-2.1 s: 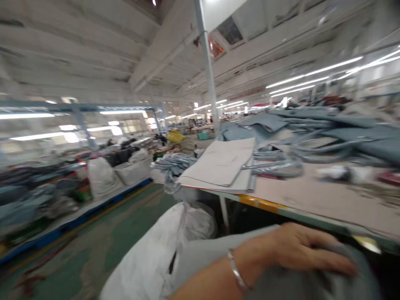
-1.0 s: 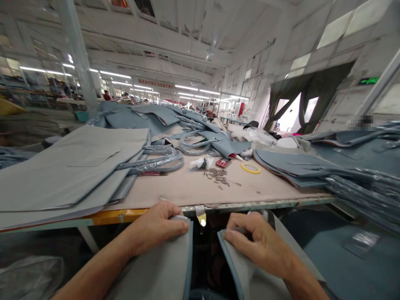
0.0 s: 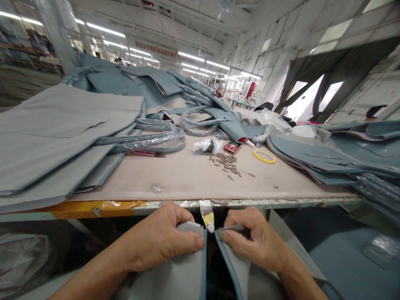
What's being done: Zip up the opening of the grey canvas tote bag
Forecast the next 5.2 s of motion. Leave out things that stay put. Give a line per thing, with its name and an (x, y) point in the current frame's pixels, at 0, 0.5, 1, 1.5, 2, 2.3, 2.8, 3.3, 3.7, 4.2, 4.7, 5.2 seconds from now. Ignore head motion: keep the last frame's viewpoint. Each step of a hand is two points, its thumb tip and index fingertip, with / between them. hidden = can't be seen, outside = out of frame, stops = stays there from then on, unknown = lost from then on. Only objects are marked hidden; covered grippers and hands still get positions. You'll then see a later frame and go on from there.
grey canvas tote bag: (206, 273) (208, 272) (209, 273) (210, 276) (211, 274) (212, 272) (212, 268) (210, 265) (208, 265) (208, 266) (209, 265) (210, 263)
left hand: (204, 242)/(194, 247) (207, 244)/(197, 250) (205, 240)/(196, 249) (204, 240)/(191, 247) (208, 234)/(196, 242) (208, 234)/(197, 242) (211, 231)/(201, 239) (212, 225)/(204, 237) (205, 231)/(201, 240) (201, 237)/(200, 239) (204, 234)/(199, 241) (211, 227)/(199, 232)
right hand: (223, 233)/(230, 243) (222, 233)/(230, 242) (220, 232)/(226, 241) (219, 231)/(225, 239) (220, 230)/(223, 238) (219, 228)/(224, 238) (219, 223)/(225, 236) (218, 219)/(224, 233) (218, 223)/(225, 234) (220, 229)/(228, 240) (220, 226)/(226, 238) (219, 223)/(226, 235)

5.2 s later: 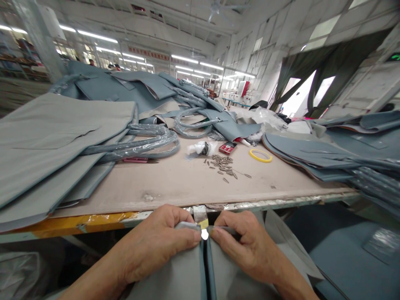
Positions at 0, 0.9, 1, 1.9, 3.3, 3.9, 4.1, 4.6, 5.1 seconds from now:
grey canvas tote bag: (204, 277) (203, 276) (203, 277) (202, 280) (204, 274) (203, 273) (205, 269) (209, 291) (205, 251)
left hand: (203, 237)/(193, 242) (205, 234)/(198, 244) (204, 239)/(198, 246) (200, 249)/(197, 248) (203, 236)/(193, 241) (202, 230)/(192, 240) (202, 215)/(195, 227) (210, 199)/(197, 208) (213, 156)/(208, 158)
right hand: (213, 231)/(221, 244) (214, 230)/(221, 242) (213, 232)/(222, 243) (216, 241)/(220, 250) (213, 229)/(222, 242) (212, 227)/(219, 241) (214, 214)/(220, 227) (219, 196)/(225, 204) (222, 155)/(226, 163)

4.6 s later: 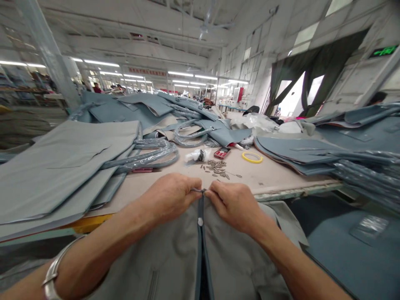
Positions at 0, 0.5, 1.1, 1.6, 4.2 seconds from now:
grey canvas tote bag: (201, 257) (200, 235) (200, 244) (211, 296) outside
silver zipper slider: (200, 222) (200, 222) (200, 222) hidden outside
left hand: (201, 193)/(191, 201) (203, 161)/(200, 163) (206, 171)/(203, 172) (227, 269)/(212, 273) unknown
right hand: (208, 191)/(214, 198) (210, 160)/(215, 166) (213, 179)/(209, 161) (247, 291)/(249, 275) outside

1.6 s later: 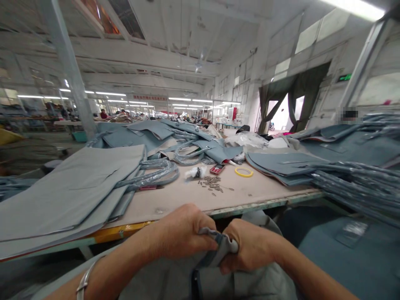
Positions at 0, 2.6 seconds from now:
grey canvas tote bag: (203, 273) outside
left hand: (212, 250)/(203, 251) outside
right hand: (231, 274)/(233, 264) outside

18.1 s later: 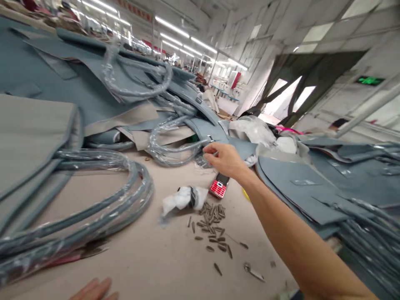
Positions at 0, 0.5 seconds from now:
right hand: (207, 156)/(203, 153) (258, 239)/(247, 236)

